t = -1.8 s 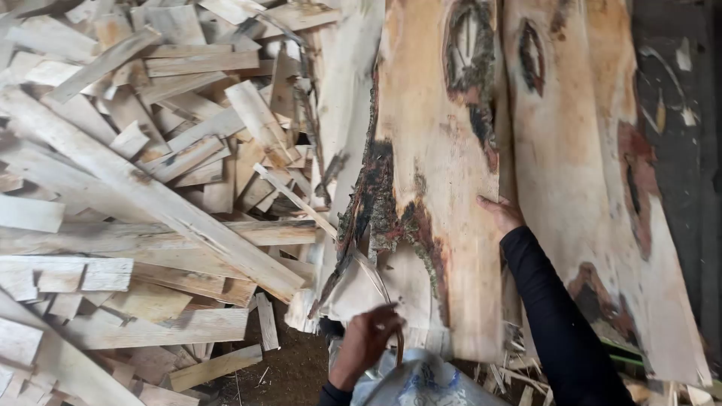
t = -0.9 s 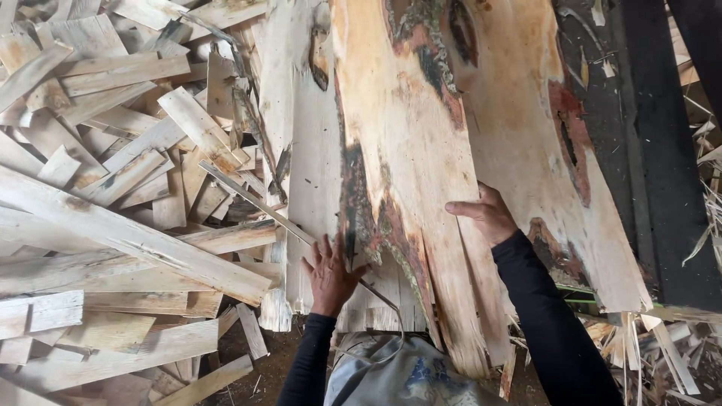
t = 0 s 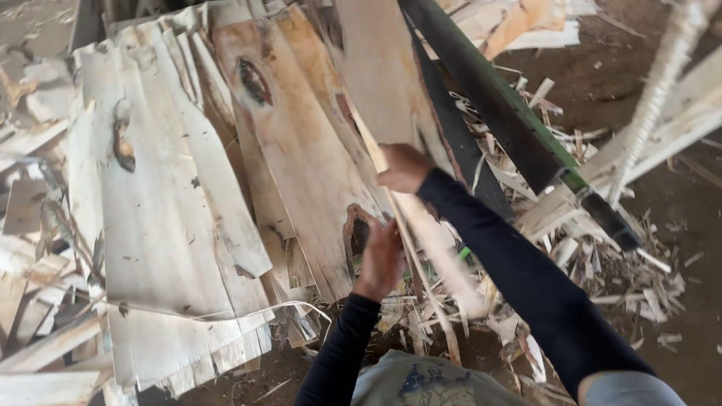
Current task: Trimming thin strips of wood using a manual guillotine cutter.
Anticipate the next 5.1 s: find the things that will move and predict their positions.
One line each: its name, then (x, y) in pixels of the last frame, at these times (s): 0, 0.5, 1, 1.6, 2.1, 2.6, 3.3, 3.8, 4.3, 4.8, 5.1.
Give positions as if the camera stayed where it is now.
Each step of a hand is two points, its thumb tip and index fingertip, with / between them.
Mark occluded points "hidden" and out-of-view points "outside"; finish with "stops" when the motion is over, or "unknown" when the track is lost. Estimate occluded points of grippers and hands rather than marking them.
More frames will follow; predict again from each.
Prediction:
wide veneer sheet with bark edges: (389, 101) (389, 143) (407, 152) (420, 147) (425, 142) (417, 142) (414, 148) (402, 146) (410, 151) (406, 138) (414, 142)
green guillotine blade lever: (508, 113) (508, 113) (508, 113) (510, 104) (508, 100) (503, 114) (500, 119) (470, 132) (493, 118) (485, 109) (497, 106)
left hand: (369, 218)/(408, 215) (383, 259)/(388, 251) (403, 288)/(407, 280) (419, 259)/(419, 254) (437, 253)/(423, 244) (423, 226)/(403, 221) (414, 218)/(404, 212) (408, 223)/(400, 219) (407, 236)/(371, 224) (402, 228)/(371, 229) (416, 220)/(403, 214)
right hand: (378, 179)/(382, 150) (474, 239)/(489, 223) (510, 252)/(506, 249) (591, 197)/(566, 193) (583, 202)/(571, 190) (575, 209)/(566, 199) (564, 212)/(560, 197) (531, 236)/(533, 227) (547, 220)/(549, 210) (549, 231)/(541, 221) (565, 217)/(552, 202)

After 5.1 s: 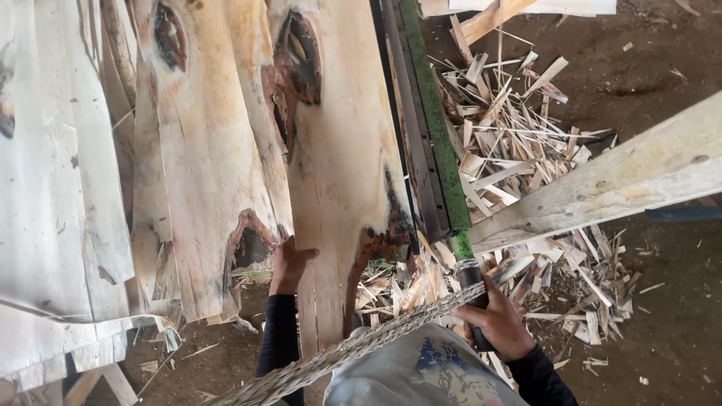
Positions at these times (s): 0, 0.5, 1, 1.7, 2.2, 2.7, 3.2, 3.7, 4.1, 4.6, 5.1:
wide veneer sheet with bark edges: (342, 152) (358, 150) (363, 141) (348, 154) (340, 156) (343, 156) (377, 164) (370, 169) (373, 168) (379, 161) (363, 164)
green guillotine blade lever: (434, 135) (438, 138) (437, 137) (420, 145) (418, 146) (418, 150) (448, 157) (433, 158) (442, 141) (439, 146) (431, 137)
left hand: (317, 250)/(310, 236) (328, 261)/(328, 254) (335, 249)/(335, 236) (321, 249)/(321, 240) (325, 248)/(323, 240) (327, 250)/(324, 244) (353, 252)/(353, 245) (356, 252)/(355, 242) (359, 262)/(359, 250) (367, 249)/(368, 238) (355, 248)/(354, 238)
right hand: (457, 308)/(462, 276) (463, 308)/(466, 270) (456, 310)/(459, 278) (436, 323)/(440, 296) (435, 314)/(453, 278) (434, 316)/(452, 277) (468, 311)/(475, 284) (458, 315)/(467, 296) (478, 316)/(472, 293) (470, 312)/(474, 290) (449, 325)/(463, 290)

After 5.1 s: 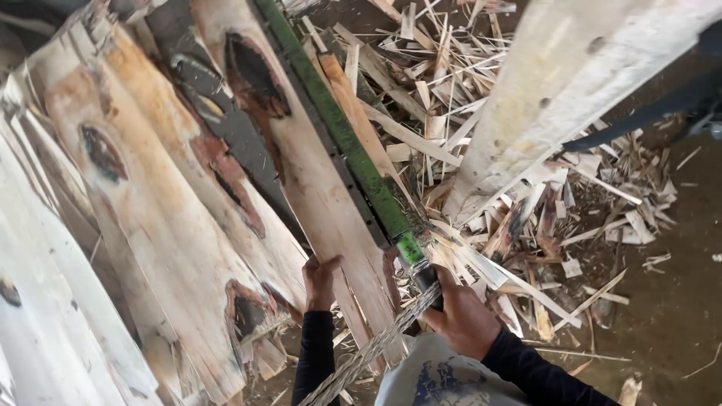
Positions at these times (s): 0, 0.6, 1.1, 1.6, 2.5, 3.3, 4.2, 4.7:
wide veneer sheet with bark edges: (316, 180) (323, 180) (327, 196) (334, 180) (319, 187) (324, 174) (340, 186) (338, 185)
green guillotine blade lever: (344, 141) (350, 138) (338, 147) (358, 141) (347, 151) (342, 143) (353, 152) (368, 151)
left hand: (340, 260)/(337, 250) (348, 265)/(344, 255) (357, 275)/(352, 265) (357, 266)/(352, 258) (350, 260)/(343, 255) (352, 254)/(348, 246) (359, 241)/(356, 234) (357, 242)/(356, 237)
right hand: (428, 309)/(434, 269) (427, 305)/(433, 262) (425, 302)/(427, 260) (445, 300)/(437, 287) (430, 309)/(434, 265) (430, 299)/(435, 261) (441, 284)/(437, 260) (447, 280)/(444, 257)

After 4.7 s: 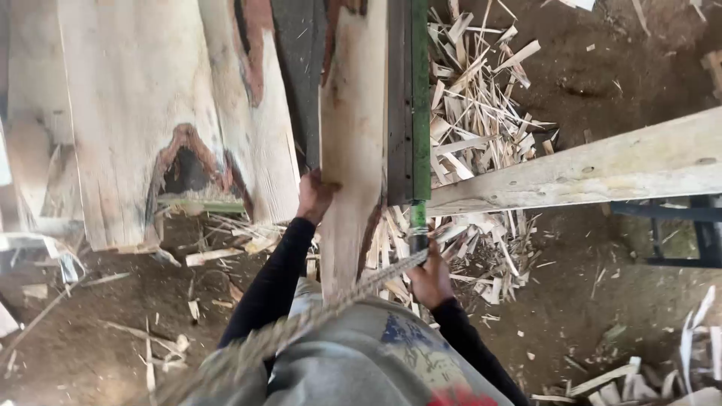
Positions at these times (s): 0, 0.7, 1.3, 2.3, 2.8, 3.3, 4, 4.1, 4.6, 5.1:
wide veneer sheet with bark edges: (353, 118) (344, 111) (340, 101) (326, 103) (347, 99) (336, 102) (340, 116) (335, 116) (272, 167) (264, 193)
green guillotine blade lever: (412, 107) (429, 93) (433, 82) (427, 75) (429, 79) (436, 78) (435, 85) (434, 85) (439, 86) (438, 95)
left hand: (336, 185)/(337, 178) (321, 183)/(303, 164) (315, 188)/(311, 183) (338, 200)/(332, 171) (328, 183)/(332, 166) (328, 149)/(320, 145) (328, 171)/(314, 139) (313, 157)/(306, 133) (230, 229)/(232, 198) (194, 244)/(198, 210)
right hand: (409, 263)/(414, 242) (425, 258)/(429, 241) (424, 259)/(427, 242) (419, 258)/(423, 244) (422, 261)/(420, 256) (422, 257)/(422, 248) (426, 259)/(430, 243) (425, 260)/(426, 251) (436, 259)/(436, 258) (435, 265)/(429, 256)

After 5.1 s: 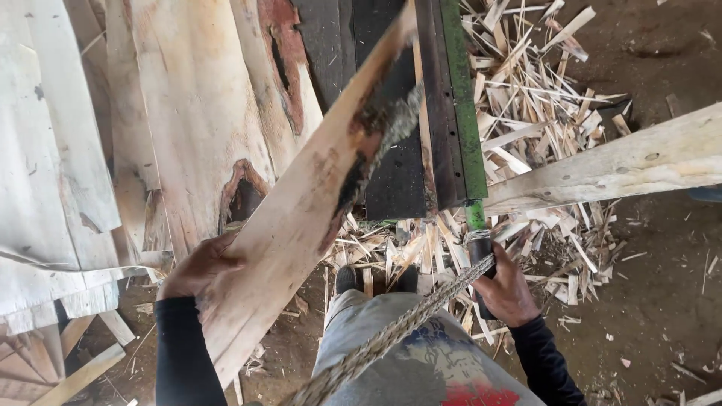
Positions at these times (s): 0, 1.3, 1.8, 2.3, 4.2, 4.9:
wide veneer sheet with bark edges: (299, 214) (308, 142) (249, 126) (223, 179) stops
green guillotine blade lever: (457, 101) (448, 111) (454, 108) (420, 105) stops
short veneer piece with knot hole: hidden hidden (494, 111) (494, 111) (260, 66) (211, 89)
left hand: (242, 266)/(244, 234) (274, 127)/(264, 123) (222, 156)/(218, 147) (354, 178)/(341, 159) (364, 177)/(338, 162) (368, 168)/(341, 151)
right hand: (471, 274)/(464, 265) (454, 247)/(468, 237) (452, 261)/(462, 248) (426, 255)/(419, 242) (460, 99)/(459, 94) (403, 188)/(400, 186)

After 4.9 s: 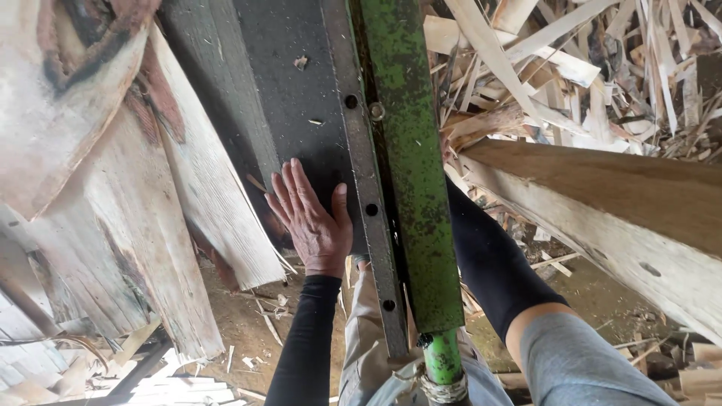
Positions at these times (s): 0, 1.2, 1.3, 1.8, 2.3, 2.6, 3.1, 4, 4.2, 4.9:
green guillotine blade lever: (406, 158) (406, 158) (406, 158) (406, 158) (406, 158) (406, 158) (406, 158) (406, 158) (406, 158) (356, 212)
narrow veneer strip with dark tip: hidden outside outside outside (123, 23) (135, 13) (178, 68) (57, 175) (18, 211) (102, 177)
narrow veneer strip with bark end: hidden (540, 199) (588, 333) outside (71, 198) (92, 202) stops
left hand: (342, 184)/(292, 161) (350, 199)/(304, 172) (350, 198)/(303, 172) (125, 252)/(84, 231) (233, 181)/(190, 165) (243, 168)/(189, 146) (225, 157)/(224, 142) (121, 237)/(134, 220) (162, 214)/(166, 198) (220, 142)/(219, 133)
right hand: (420, 139)/(416, 132) (502, 218)/(509, 219) (535, 241)/(540, 229) (247, 330)/(253, 284) (494, 248)/(484, 242) (409, 267)/(409, 256) (351, 299)/(355, 272) (470, 222)/(448, 207) (467, 237)/(483, 203) (428, 343)/(445, 306)

